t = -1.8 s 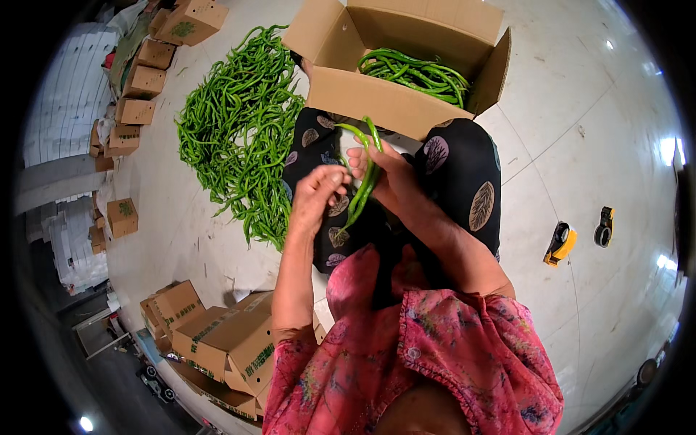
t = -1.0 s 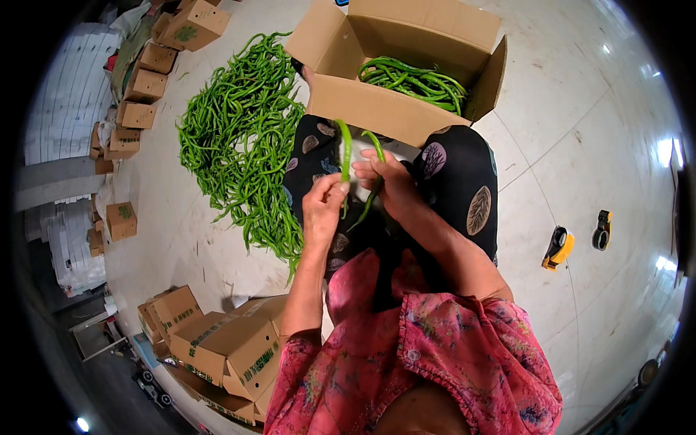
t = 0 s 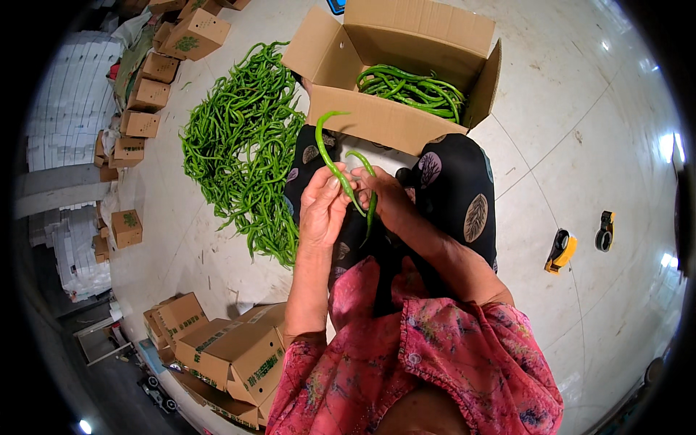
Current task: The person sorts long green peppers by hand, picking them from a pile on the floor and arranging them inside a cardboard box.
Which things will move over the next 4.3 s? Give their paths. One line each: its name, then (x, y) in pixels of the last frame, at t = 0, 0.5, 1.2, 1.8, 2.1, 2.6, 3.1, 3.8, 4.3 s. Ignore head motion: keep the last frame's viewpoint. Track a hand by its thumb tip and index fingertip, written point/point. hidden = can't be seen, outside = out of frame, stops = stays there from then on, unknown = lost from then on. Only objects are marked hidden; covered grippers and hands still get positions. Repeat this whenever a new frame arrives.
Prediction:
light green curved pepper: (328, 160) (342, 180) (344, 180) (335, 173) (333, 175) (287, 89) hidden hidden hidden
slender dark green pepper: (373, 196) (371, 187) (342, 178) (351, 169) (355, 165) (363, 158) (371, 162) (363, 149) (347, 82)
left hand: (333, 181)/(341, 167) (347, 210)/(346, 200) (348, 214)/(358, 198) (334, 193)/(333, 182) (339, 196)/(337, 188) (290, 120)/(281, 109) (415, 85)/(418, 71) (359, 154)/(358, 150) (336, 59)/(338, 63)
right hand: (365, 173)/(353, 175) (372, 162)/(359, 158) (346, 193)/(332, 185) (349, 196)/(346, 192) (347, 202)/(347, 199) (361, 182)/(359, 178) (363, 179)/(357, 183) (362, 184)/(368, 168) (342, 237)/(339, 230)

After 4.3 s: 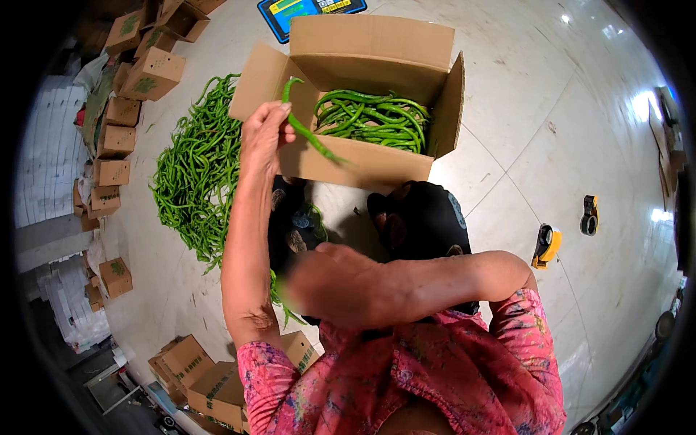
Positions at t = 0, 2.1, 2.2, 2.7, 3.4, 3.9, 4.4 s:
long green pepper: hidden hidden hidden hidden (340, 93) (352, 88) (416, 98)
left hand: (286, 105)/(289, 107) (366, 113)/(372, 109) (368, 117)/(373, 114) (400, 101)/(397, 96) (350, 117)/(351, 111) (341, 101)/(342, 97) (406, 94)/(412, 87)
right hand: (320, 301)/(315, 296) (331, 286)/(318, 262) (334, 290)/(327, 270) (335, 285)/(330, 272) (331, 288)/(327, 269) (332, 288)/(322, 262) (335, 285)/(330, 266)

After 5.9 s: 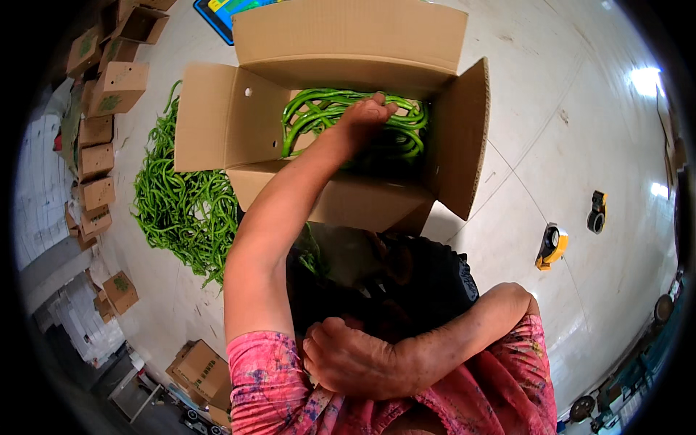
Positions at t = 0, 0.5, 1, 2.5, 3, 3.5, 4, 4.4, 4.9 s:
left hand: (378, 115)/(390, 109) (297, 112)/(304, 104) (306, 131)/(320, 127) (276, 123)/(282, 115) (287, 150)/(292, 139) (358, 151)/(371, 140) (206, 208)/(208, 192) (277, 304)/(275, 300) (271, 291)/(268, 285)
right hand: (328, 369)/(328, 352) (320, 377)/(316, 345) (326, 369)/(328, 350) (327, 366)/(309, 345) (327, 367)/(311, 344) (325, 363)/(311, 340) (330, 329)/(305, 311) (327, 305)/(300, 283) (305, 297)/(282, 277)

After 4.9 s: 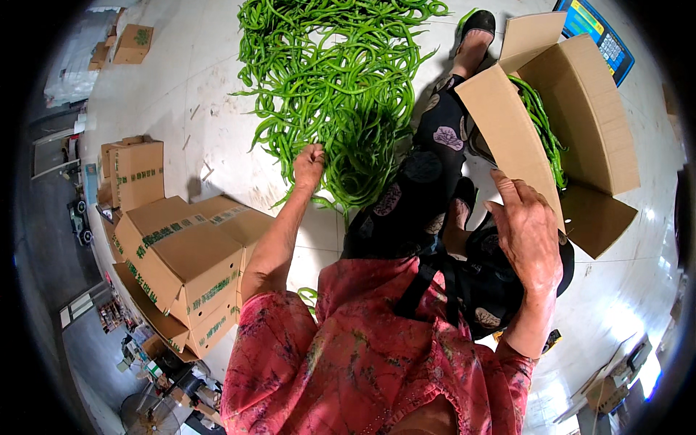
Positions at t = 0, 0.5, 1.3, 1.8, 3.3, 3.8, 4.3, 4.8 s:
bunch of green peppers: hidden hidden (333, 174) (331, 176) (320, 171) (382, 191) (389, 260) (392, 236)
left hand: (317, 157)/(319, 149) (326, 177)/(312, 162) (345, 169)/(327, 155) (333, 163)/(322, 152) (302, 156)/(313, 112) (388, 193)/(382, 143) (363, 311)/(409, 218) (376, 252)/(429, 199)
right hand: (497, 207)/(501, 174) (495, 207)/(498, 174) (487, 212)/(486, 178) (482, 213)/(482, 181) (449, 220)/(446, 187) (461, 202)/(459, 178) (456, 167)/(468, 123) (480, 190)/(458, 194)

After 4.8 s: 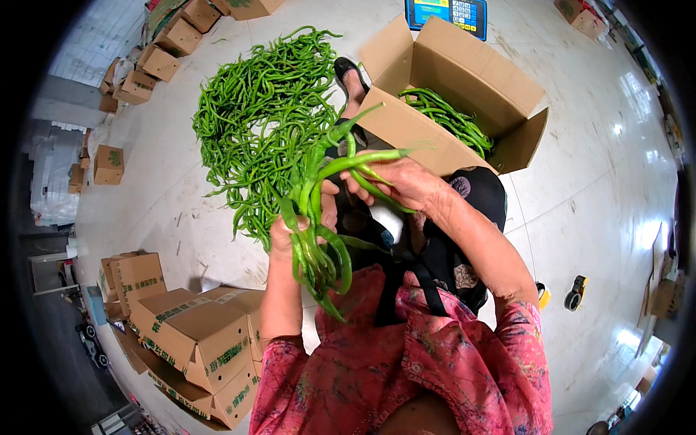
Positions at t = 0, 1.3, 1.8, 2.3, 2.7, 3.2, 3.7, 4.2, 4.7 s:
bunch of green peppers: (315, 217) (315, 178) (321, 187) (323, 188) (324, 190) (322, 190) (332, 190) stops
left hand: (302, 224)/(336, 189) (289, 152)/(309, 127) (301, 163)/(316, 132) (303, 168)/(320, 137) (300, 169)/(318, 139) (298, 168)/(315, 138) (312, 168)/(328, 137) (322, 169)/(342, 142) (317, 178)/(332, 152)
right hand: (361, 163)/(351, 175) (380, 179)/(383, 180) (353, 191)/(351, 194) (349, 200)/(342, 206) (359, 205)/(346, 204) (379, 224)/(367, 219) (381, 206)/(376, 197) (402, 203)/(385, 177) (398, 185)/(390, 168)

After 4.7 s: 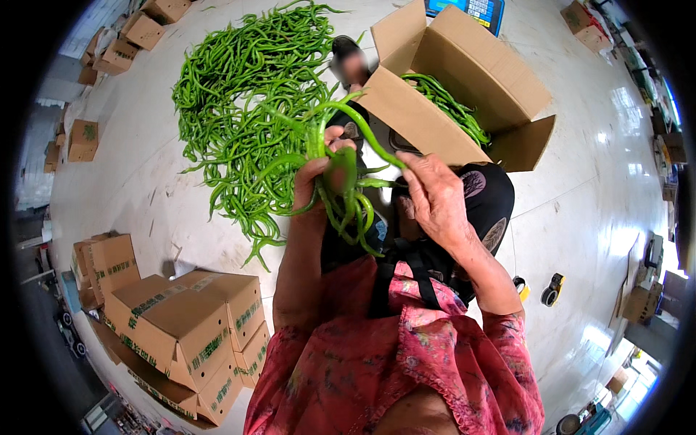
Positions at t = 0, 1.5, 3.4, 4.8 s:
bunch of green peppers: (339, 174) (343, 155) (357, 179) (359, 183)
left hand: (321, 160)/(336, 132) (337, 138)/(345, 127) (350, 183)/(372, 172) (357, 186)/(374, 175)
right hand: (412, 175)/(405, 156) (361, 203)/(368, 194) (387, 130)/(372, 120) (427, 111)/(423, 109)

